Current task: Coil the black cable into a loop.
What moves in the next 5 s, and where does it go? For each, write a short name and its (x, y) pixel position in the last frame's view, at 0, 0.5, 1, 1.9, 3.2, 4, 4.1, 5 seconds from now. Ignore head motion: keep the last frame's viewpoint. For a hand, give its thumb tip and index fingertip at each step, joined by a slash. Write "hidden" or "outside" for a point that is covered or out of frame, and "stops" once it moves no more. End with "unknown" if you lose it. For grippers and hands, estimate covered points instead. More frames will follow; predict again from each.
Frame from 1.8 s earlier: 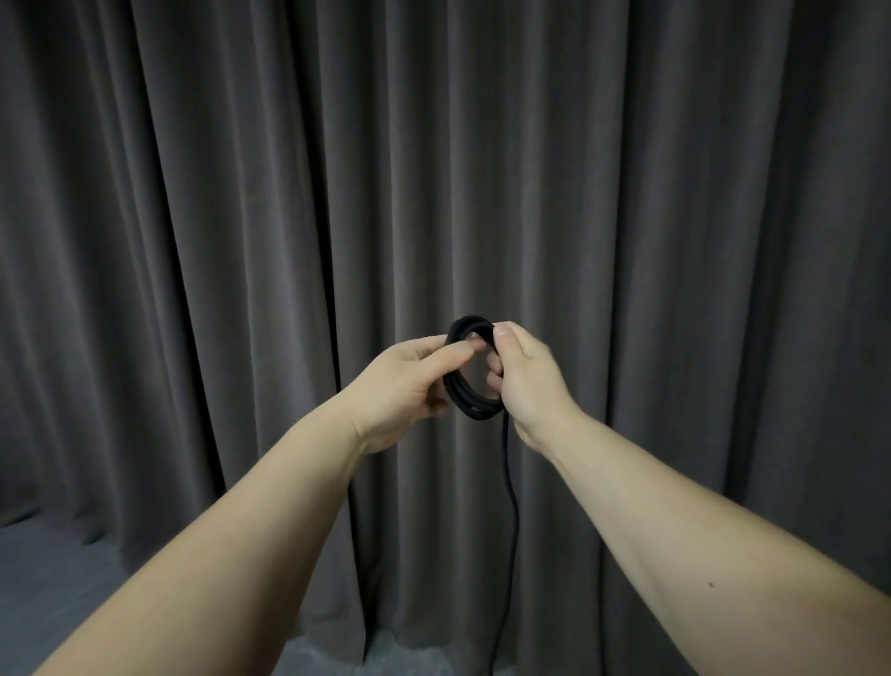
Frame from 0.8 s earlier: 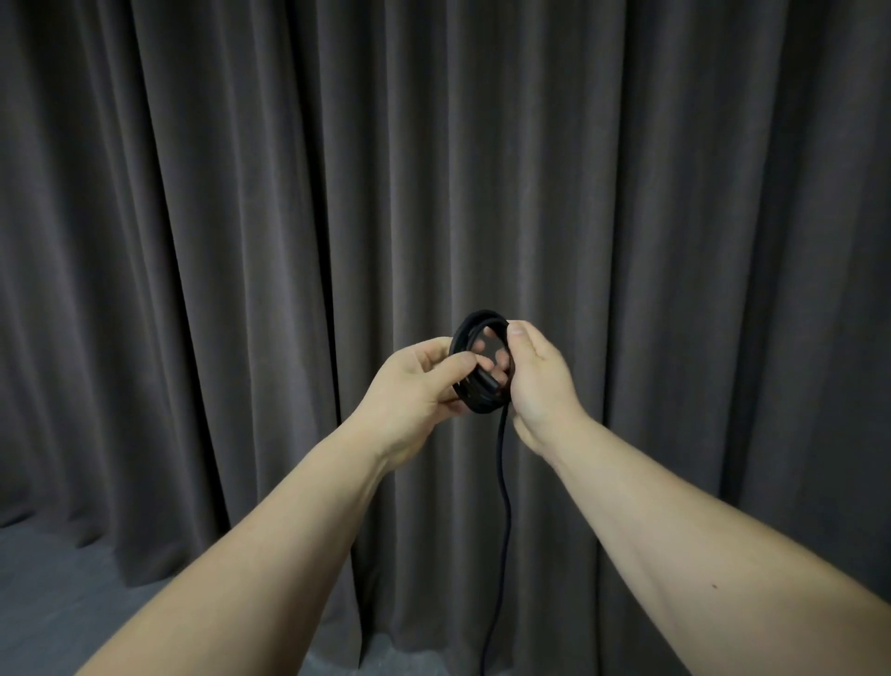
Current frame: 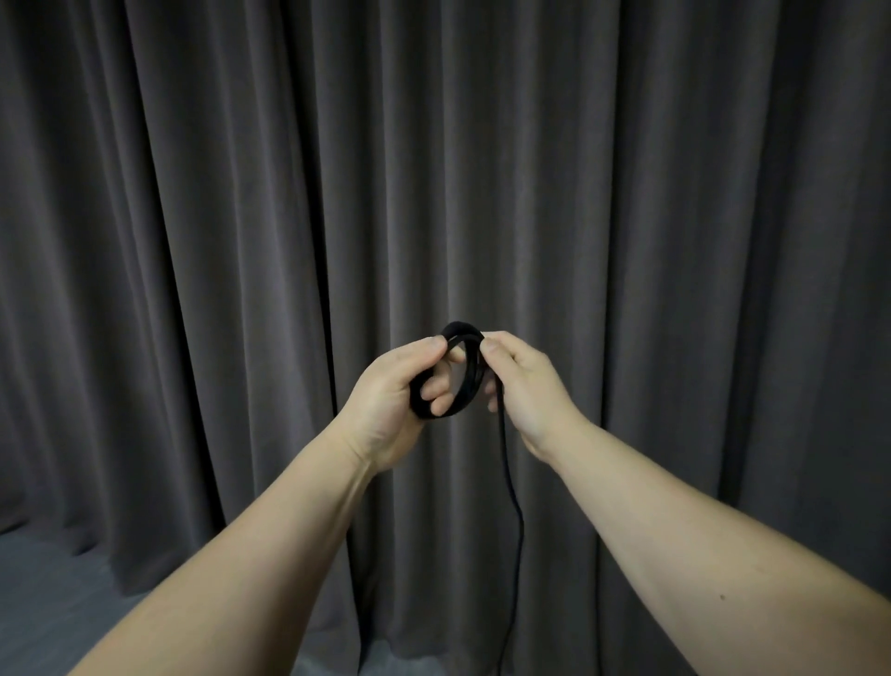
black cable: (450, 371) (438, 359) (361, 329) (418, 367) (337, 335) (429, 376) (434, 379) (443, 361)
left hand: (448, 340)/(461, 363) (415, 316)/(423, 338) (337, 288)/(350, 302) (401, 325)/(400, 360) (328, 302)/(325, 315) (411, 319)/(411, 358) (412, 324)/(412, 364) (417, 303)/(452, 355)
right hand: (483, 342)/(461, 346) (476, 341)/(479, 350) (460, 404)/(453, 407) (452, 351)/(457, 343) (431, 396)/(419, 401) (446, 328)/(451, 331) (459, 319)/(459, 318) (475, 313)/(443, 339)

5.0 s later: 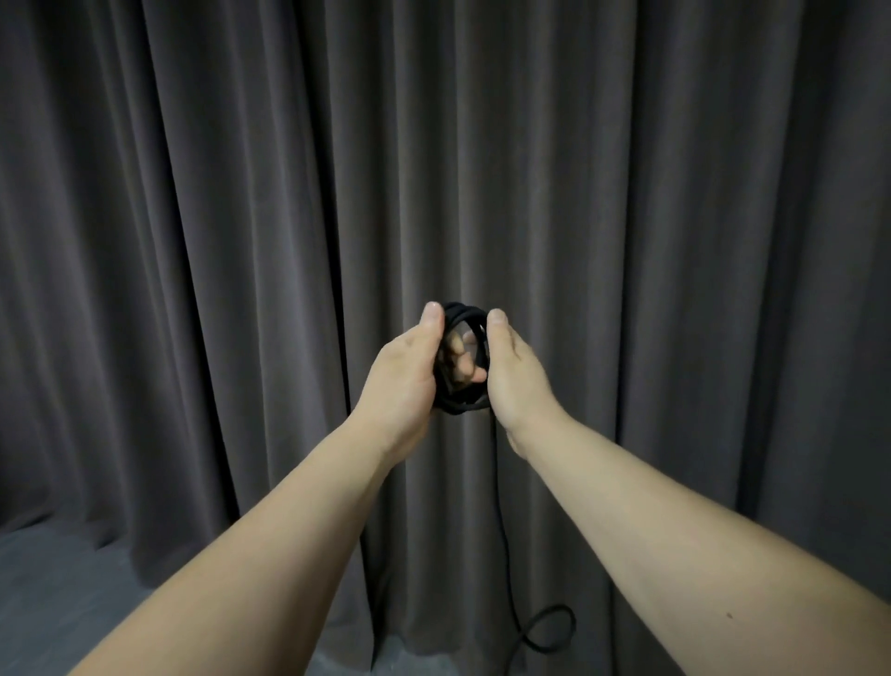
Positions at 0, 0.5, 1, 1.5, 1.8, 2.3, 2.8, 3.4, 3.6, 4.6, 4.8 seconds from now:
black cable: (462, 358) (472, 361) (460, 367) (353, 326) (357, 336) (393, 359) (431, 393) (404, 372) (400, 375) (389, 380) (389, 391)
left hand: (438, 300)/(473, 353) (484, 362)/(486, 364) (465, 329)/(471, 350) (312, 292)/(325, 311) (347, 304)/(358, 326) (392, 329)/(400, 352) (422, 344)/(440, 384) (383, 326)/(371, 358) (378, 328)/(364, 360) (368, 382)/(376, 380) (367, 391)/(382, 386)
right hand: (494, 310)/(461, 336) (512, 314)/(482, 360) (493, 318)/(457, 368) (484, 457)/(474, 437) (436, 388)/(422, 393) (415, 367)/(398, 376) (420, 349)/(444, 350) (445, 395)/(472, 394) (458, 420)/(453, 413) (429, 371)/(436, 379) (430, 363)/(443, 369)

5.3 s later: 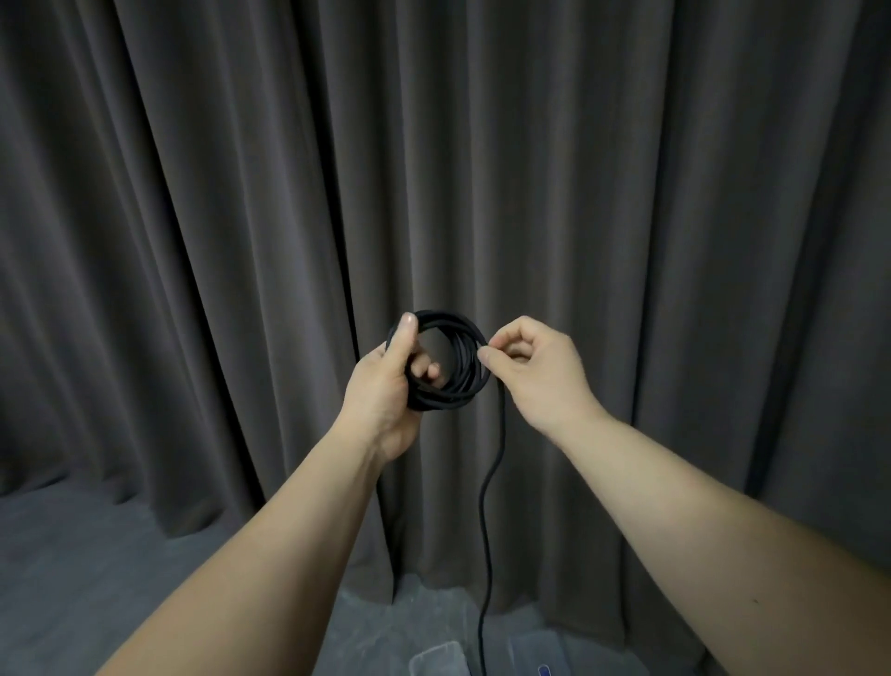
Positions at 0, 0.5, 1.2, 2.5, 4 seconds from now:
black cable: (444, 360) (517, 411) (564, 433) (540, 416) (519, 379)
left hand: (412, 312)/(414, 346) (477, 361)/(509, 390) (534, 384)/(558, 406) (534, 386)/(530, 405) (503, 360)/(506, 370)
right hand: (479, 350)/(491, 352) (524, 394)/(525, 379) (562, 392)/(578, 410) (551, 391)/(557, 379) (539, 357)/(533, 366)

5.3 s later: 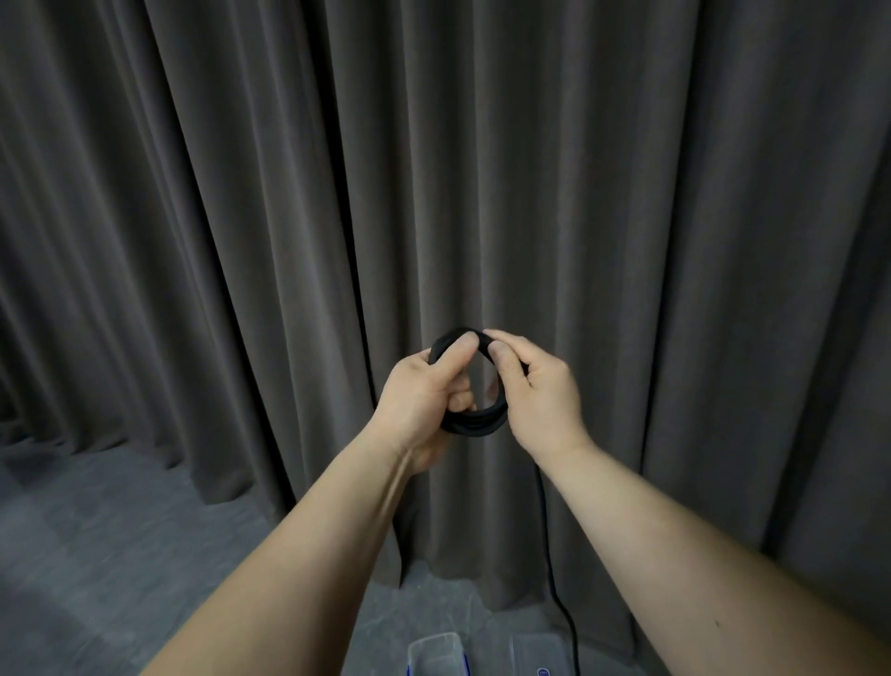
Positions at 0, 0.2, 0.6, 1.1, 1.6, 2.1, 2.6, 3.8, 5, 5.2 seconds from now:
black cable: (471, 382) (465, 377) (465, 386) (422, 341) (380, 346) (442, 379) (416, 376) (441, 371) (305, 329) (332, 330)
left hand: (471, 335)/(458, 359) (454, 337)/(445, 358) (470, 337)/(461, 376) (399, 309)/(396, 324) (374, 303)/(392, 347) (420, 320)/(435, 376) (397, 327)/(416, 372) (438, 331)/(433, 368) (265, 291)/(276, 316) (327, 301)/(336, 331)
right hand: (495, 345)/(480, 330) (470, 370)/(467, 324) (451, 446)/(465, 319) (463, 447)/(470, 354) (435, 383)/(411, 385) (433, 333)/(454, 323) (438, 344)/(438, 337) (423, 430)/(439, 302) (489, 421)/(479, 414) (438, 411)/(417, 409)

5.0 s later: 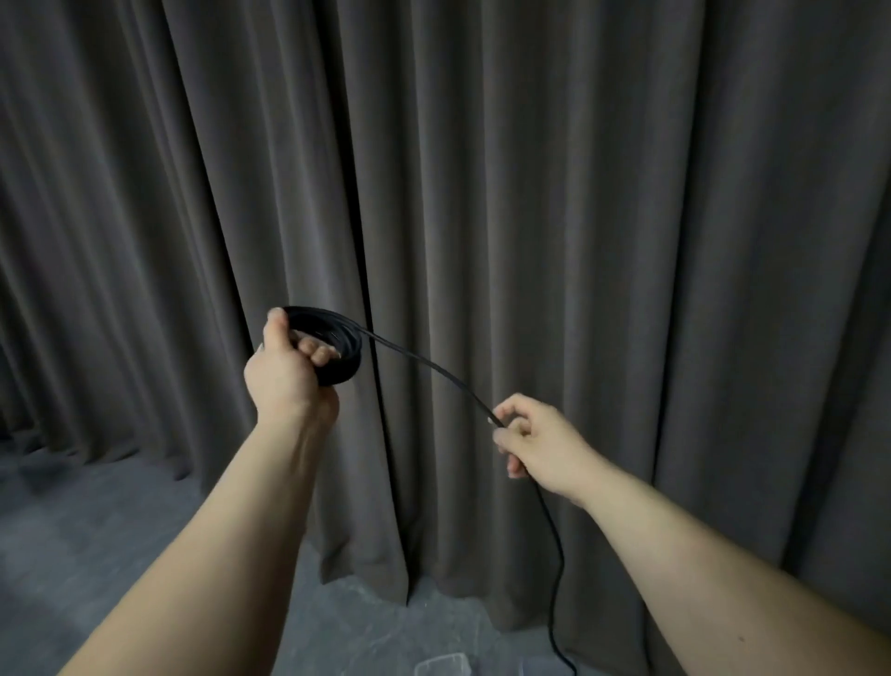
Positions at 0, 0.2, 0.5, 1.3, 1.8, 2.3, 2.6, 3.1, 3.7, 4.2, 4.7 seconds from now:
black cable: (320, 346) (346, 347) (409, 383) (456, 383) (459, 371) (466, 374) (466, 382) (432, 376) (439, 379) (431, 368) (448, 386)
left hand: (283, 309)/(292, 334) (342, 319)/(350, 348) (418, 352)/(412, 384) (402, 320)/(456, 353) (472, 368)/(473, 353) (475, 351)/(472, 347) (460, 347)/(463, 317) (411, 333)/(422, 312) (435, 354)/(436, 325) (408, 339)/(414, 320) (444, 362)/(448, 334)
right hand: (499, 438)/(490, 431) (449, 428)/(428, 426) (429, 378)/(397, 379) (463, 322)/(477, 345) (486, 313)/(499, 346) (498, 313)/(488, 360) (496, 315)/(501, 373) (429, 448)/(462, 309) (421, 441)/(464, 307) (489, 343)/(478, 326) (462, 325)/(462, 335)

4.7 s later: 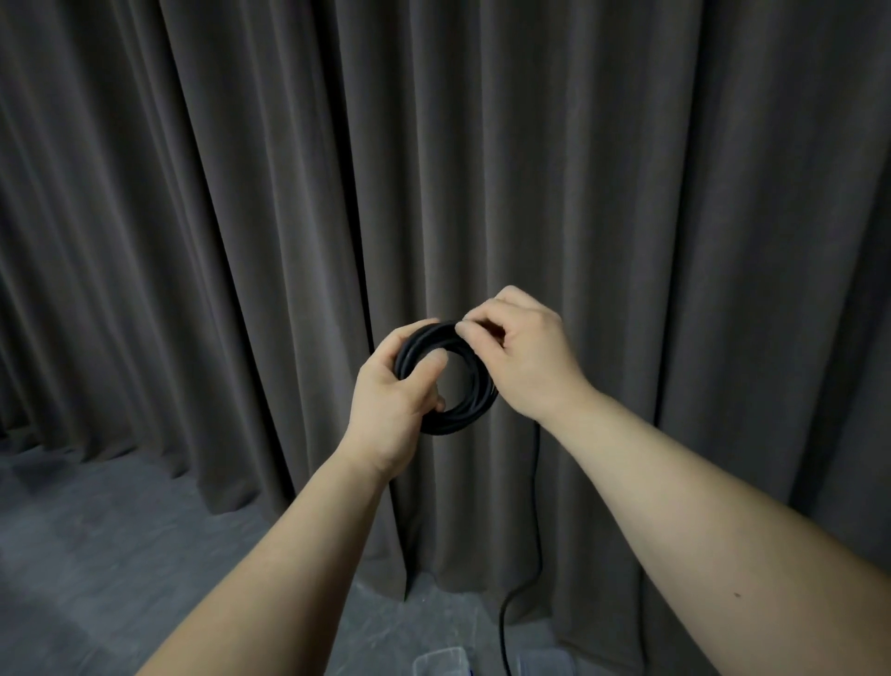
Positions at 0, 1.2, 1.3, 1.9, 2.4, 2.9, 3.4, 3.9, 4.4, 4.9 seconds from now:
black cable: (447, 379) (442, 367) (439, 368) (444, 357) (428, 362) (443, 374) (448, 361) (456, 364) (338, 337) (427, 376)
left hand: (443, 355)/(447, 328) (430, 349)/(428, 318) (424, 343)/(427, 318) (431, 343)/(436, 309) (411, 328)/(416, 310) (433, 332)/(429, 312) (413, 308)/(440, 302) (429, 318)/(454, 308) (283, 309)/(302, 297) (391, 325)/(415, 319)
right hand: (461, 318)/(461, 328) (483, 345)/(481, 336) (479, 343)/(477, 339) (420, 394)/(472, 304) (438, 385)/(454, 313) (491, 328)/(466, 344) (443, 360)/(467, 277) (427, 425)/(467, 299) (491, 422)/(481, 405) (405, 338)/(391, 339)

